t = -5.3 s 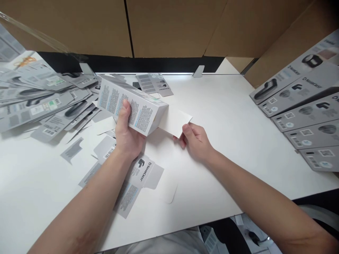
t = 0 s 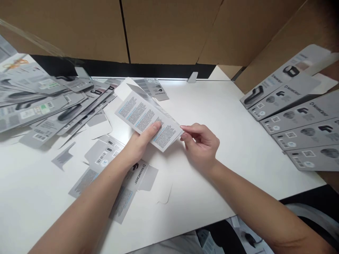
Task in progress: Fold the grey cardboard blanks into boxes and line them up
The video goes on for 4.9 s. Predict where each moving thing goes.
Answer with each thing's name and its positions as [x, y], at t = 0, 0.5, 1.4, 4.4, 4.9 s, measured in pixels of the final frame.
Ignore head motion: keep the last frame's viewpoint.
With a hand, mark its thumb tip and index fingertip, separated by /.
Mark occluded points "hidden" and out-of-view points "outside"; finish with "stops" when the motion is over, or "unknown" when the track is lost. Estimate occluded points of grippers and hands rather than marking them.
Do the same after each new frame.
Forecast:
grey printed cardboard box: [148, 118] [149, 115] [146, 114] hidden [305, 163]
left hand: [157, 121]/[163, 120] [160, 122]/[167, 123] [149, 114]/[160, 116] [165, 136]/[164, 126] [147, 115]/[140, 114]
right hand: [180, 134]/[179, 129] [180, 134]/[181, 132] [165, 146]/[176, 125] unknown

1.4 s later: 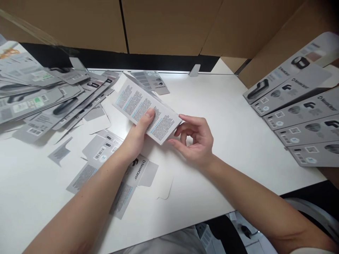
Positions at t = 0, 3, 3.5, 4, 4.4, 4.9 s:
grey printed cardboard box: [146, 110] hidden [308, 161] stops
grey printed cardboard box: [129, 180] [129, 180] [129, 180] [133, 174] [136, 164] [150, 117]
left hand: [149, 110]/[160, 111] [166, 133]/[164, 122] [147, 110]/[140, 110] [133, 99]/[124, 105] [159, 144]/[151, 140] [135, 98]/[153, 101]

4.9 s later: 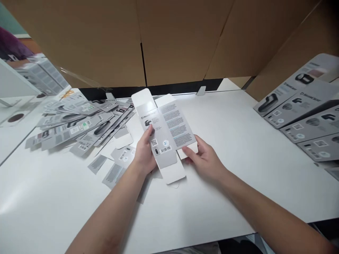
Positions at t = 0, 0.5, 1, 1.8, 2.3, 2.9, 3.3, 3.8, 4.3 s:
grey printed cardboard box: [166, 134] [158, 138] [162, 138] [164, 139] [164, 137] [163, 136] [162, 131] [161, 136] [164, 135]
left hand: [155, 121]/[167, 121] [138, 136]/[170, 122] [151, 128]/[174, 133] [164, 136]/[175, 130] [167, 140]/[170, 126] [168, 140]/[168, 123] [168, 137]/[170, 124] [168, 144]/[166, 126] [172, 144]/[167, 129]
right hand: [181, 146]/[179, 140] [179, 145]/[171, 144] [174, 174]/[182, 137] [185, 152]/[185, 146] [187, 149]/[189, 141] [184, 149]/[184, 140] [188, 141]/[186, 136] [184, 162]/[178, 140] [178, 171]/[174, 137]

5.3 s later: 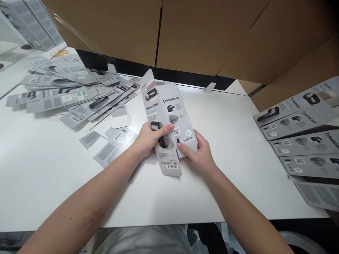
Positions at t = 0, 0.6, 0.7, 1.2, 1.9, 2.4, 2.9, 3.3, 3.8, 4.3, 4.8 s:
grey printed cardboard box: [168, 126] [166, 127] [166, 126] [167, 125] [166, 129] [168, 127] [159, 124] [163, 124] [167, 129] [171, 125] [169, 121]
left hand: [175, 124]/[171, 122] [175, 123]/[168, 124] [175, 123]/[169, 122] [169, 117]/[168, 116] [168, 118]/[164, 115] [167, 114]/[155, 113] [161, 111]/[168, 116] [164, 110]/[171, 116] [173, 118]/[176, 121] [173, 117]/[178, 118] [168, 114]/[171, 120]
right hand: [177, 143]/[179, 135] [177, 143]/[184, 155] [179, 144]/[185, 156] [172, 143]/[177, 149] [173, 145]/[177, 149] [191, 135]/[187, 127] [174, 156]/[178, 129] [181, 147]/[178, 130] [174, 149]/[184, 134] [185, 139]/[185, 128] [183, 140]/[185, 125]

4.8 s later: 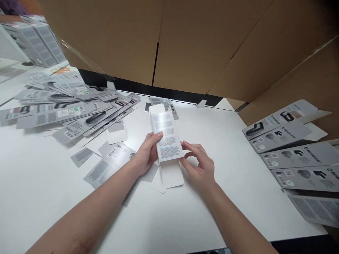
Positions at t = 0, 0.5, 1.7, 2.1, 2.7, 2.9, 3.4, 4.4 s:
grey printed cardboard box: [166, 137] [151, 125] [167, 133] [167, 132] [165, 133] [165, 133] [169, 135] [145, 127]
left hand: [165, 131]/[168, 135] [146, 122]/[156, 121] [169, 136]/[180, 146] [169, 134]/[181, 146] [169, 137]/[183, 149] [167, 136]/[180, 146] [166, 138]/[173, 135] [149, 120]/[151, 121]
right hand: [180, 155]/[182, 142] [181, 155]/[184, 167] [174, 159]/[174, 169] [169, 161]/[170, 168] [172, 155]/[176, 167] [174, 153]/[177, 166] [177, 154]/[171, 169] [185, 148]/[191, 161]

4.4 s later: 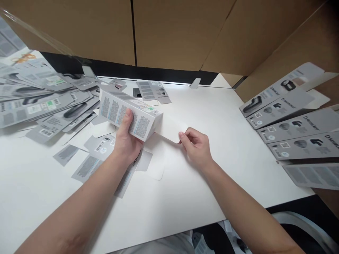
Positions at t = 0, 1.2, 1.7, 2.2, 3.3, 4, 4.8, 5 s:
grey printed cardboard box: [130, 114] [134, 116] [142, 117] [150, 120] stops
left hand: [131, 105]/[137, 106] [130, 108]/[138, 107] [141, 109]/[153, 111] [155, 121]/[159, 117] [156, 122]/[158, 115] [157, 124]/[161, 117] [164, 125]/[164, 114] [159, 124]/[163, 118]
right hand: [177, 132]/[185, 145] [169, 143]/[172, 145] [170, 146]/[186, 120] [170, 144]/[184, 119] [166, 149]/[182, 119] [169, 148]/[179, 124] [168, 147]/[177, 125] [174, 146]/[177, 127]

